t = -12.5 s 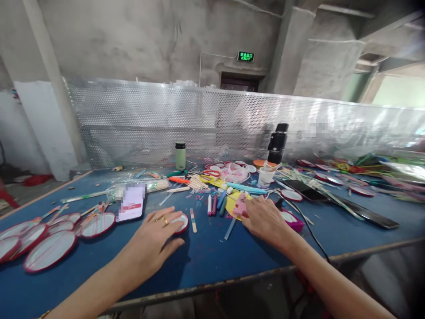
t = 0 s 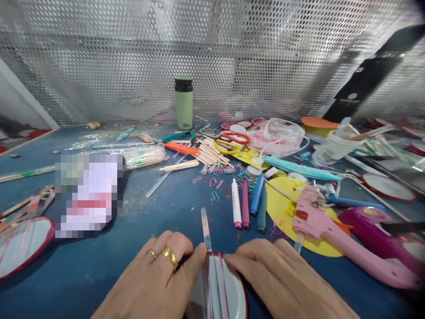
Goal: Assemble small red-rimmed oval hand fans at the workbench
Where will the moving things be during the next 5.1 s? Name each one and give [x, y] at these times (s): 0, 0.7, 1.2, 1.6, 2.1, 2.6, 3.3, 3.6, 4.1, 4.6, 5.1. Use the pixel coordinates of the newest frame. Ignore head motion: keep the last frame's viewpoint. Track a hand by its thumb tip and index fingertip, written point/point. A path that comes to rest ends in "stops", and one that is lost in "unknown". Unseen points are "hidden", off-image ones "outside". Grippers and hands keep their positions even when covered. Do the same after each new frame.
red-rimmed oval fan face: [216, 288] [216, 295] [216, 300] stops
left hand: [189, 269]/[209, 252] [205, 315]/[214, 251] outside/[216, 254] outside/[210, 257] outside/[211, 251] outside/[211, 256] outside/[208, 256] outside/[208, 256] outside/[207, 256] outside/[208, 254] [196, 314]/[208, 254]
right hand: [237, 280]/[227, 269] [239, 314]/[220, 273] unknown

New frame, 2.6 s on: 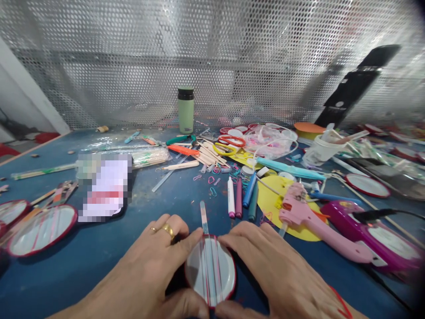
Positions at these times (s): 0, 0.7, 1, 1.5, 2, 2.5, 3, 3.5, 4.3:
left hand: [206, 298]/[208, 237] [203, 296]/[205, 237] [204, 296]/[206, 236] [203, 296]/[205, 236] [204, 294]/[206, 235] [195, 283]/[205, 235] [197, 289]/[204, 237] [196, 287]/[204, 237] [200, 291]/[205, 235]
right hand: [223, 290]/[218, 251] [220, 292]/[213, 247] [219, 296]/[215, 248] [219, 295]/[215, 250] [219, 293]/[214, 249] [216, 296]/[218, 248] [217, 294]/[215, 247] [220, 293]/[215, 246] [217, 300]/[216, 249]

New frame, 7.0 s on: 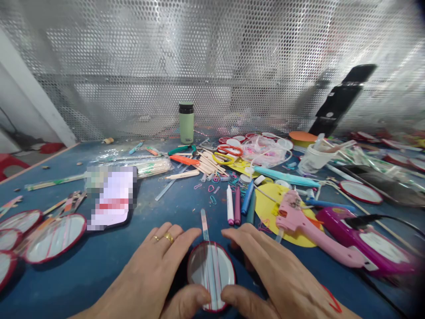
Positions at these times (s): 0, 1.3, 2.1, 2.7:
red-rimmed oval fan face: [211, 276] [221, 279] stops
left hand: [205, 296]/[205, 233] [181, 148]/[182, 153] [190, 156]/[189, 150] [193, 159]/[193, 157]
right hand: [229, 287]/[229, 236] [220, 257]/[227, 271] [207, 257]/[224, 276] [201, 258]/[223, 280]

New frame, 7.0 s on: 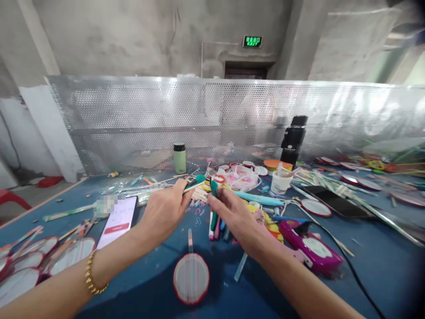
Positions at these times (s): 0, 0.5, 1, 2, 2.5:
green-handled cutting pliers: [208, 182] [208, 187] [204, 197] [194, 214] [192, 216]
thin wooden stick: [193, 187] [192, 190] [174, 202] [173, 204] [177, 209]
left hand: [190, 191]/[184, 192] [197, 198]/[197, 189] [173, 211]/[180, 212] [170, 210]/[178, 203] [172, 216]/[180, 208]
right hand: [209, 198]/[206, 195] [199, 188]/[194, 189] [205, 190]/[196, 202] [200, 236]/[190, 227] [193, 229]/[190, 224]

